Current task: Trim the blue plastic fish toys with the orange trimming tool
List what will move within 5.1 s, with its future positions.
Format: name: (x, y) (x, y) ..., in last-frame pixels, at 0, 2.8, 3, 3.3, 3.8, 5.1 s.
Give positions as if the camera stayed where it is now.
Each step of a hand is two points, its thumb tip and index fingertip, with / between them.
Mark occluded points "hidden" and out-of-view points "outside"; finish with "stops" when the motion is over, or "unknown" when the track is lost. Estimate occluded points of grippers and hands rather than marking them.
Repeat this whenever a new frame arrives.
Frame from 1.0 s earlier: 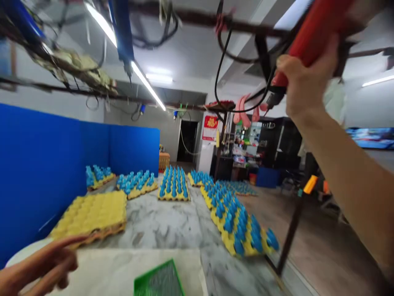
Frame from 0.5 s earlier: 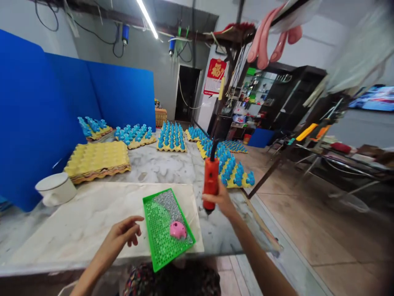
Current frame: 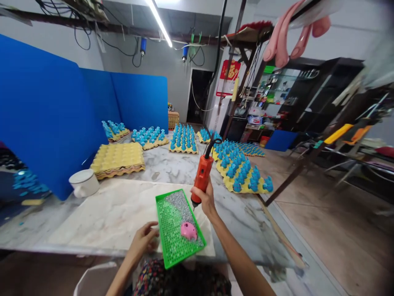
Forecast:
orange electric trimming tool: (202, 178) hidden (198, 165) stops
green plastic screw tray: (179, 225) (156, 220) (175, 230) (179, 225) (199, 217) (204, 216)
pink plastic toy shell: (189, 232) hidden (187, 218) (196, 216) (217, 208) (190, 222)
left hand: (161, 225)/(159, 223) (149, 222)/(145, 223) (151, 210)/(147, 215) (154, 207)/(151, 214) (174, 208)/(175, 217) (175, 212)/(175, 209)

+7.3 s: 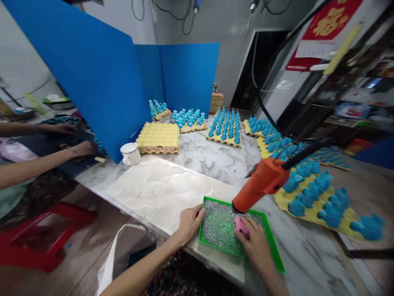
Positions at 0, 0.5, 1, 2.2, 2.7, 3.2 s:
green plastic screw tray: (239, 231) (216, 209) (244, 234) (240, 233) (268, 240) (263, 243)
pink plastic toy shell: (241, 227) hidden hidden (245, 247) (298, 274) (297, 266)
left hand: (205, 210)/(207, 209) (205, 214)/(207, 219) (205, 211)/(207, 211) (217, 214)/(211, 206) (257, 216)/(244, 199) (238, 218)/(229, 204)

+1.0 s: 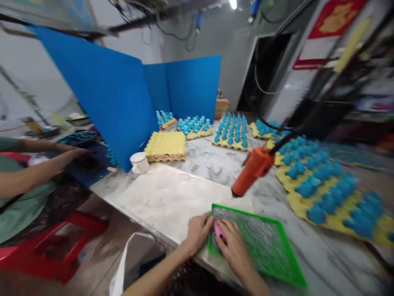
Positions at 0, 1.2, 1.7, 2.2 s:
green plastic screw tray: (255, 243) (251, 242) (281, 249) (277, 252)
pink plastic toy shell: hidden (257, 257) (318, 288) (319, 281)
left hand: (213, 217)/(215, 218) (224, 220)/(218, 212) (263, 220)/(249, 203) (245, 224)/(237, 210)

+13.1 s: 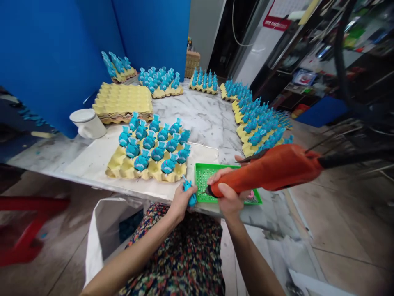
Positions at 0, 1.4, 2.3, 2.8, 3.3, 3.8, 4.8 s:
orange electric trimming tool: (265, 173) (235, 179) (241, 179) (273, 179) (250, 187) (254, 179) (244, 185)
right hand: (220, 181)/(220, 181) (200, 196)/(200, 190) (214, 185)/(219, 180) (221, 190)/(219, 190) (204, 197)/(203, 197) (209, 194)/(210, 188) (201, 194)/(203, 192)

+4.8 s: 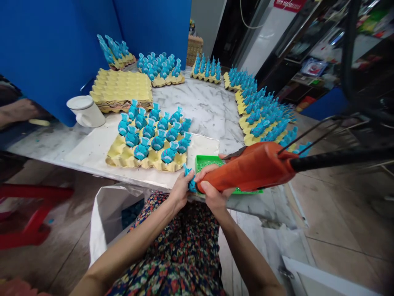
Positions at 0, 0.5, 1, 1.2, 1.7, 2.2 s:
orange electric trimming tool: (245, 171) (235, 173) (263, 152) (241, 153) (236, 157) (239, 162)
blue plastic fish toy: (191, 181) (189, 181) (151, 208) hidden hidden hidden
blue plastic fish toy: (142, 150) (142, 150) (142, 150) (142, 150) (143, 148) (178, 177)
left hand: (197, 171)/(197, 172) (199, 174)/(198, 174) (154, 211)/(153, 204) (144, 209)/(140, 205) (149, 152)/(141, 145) (183, 175)/(183, 173)
right hand: (201, 180)/(202, 179) (194, 184)/(196, 184) (212, 177)/(216, 174) (212, 166)/(215, 167) (212, 167)/(216, 162) (213, 168)/(217, 169)

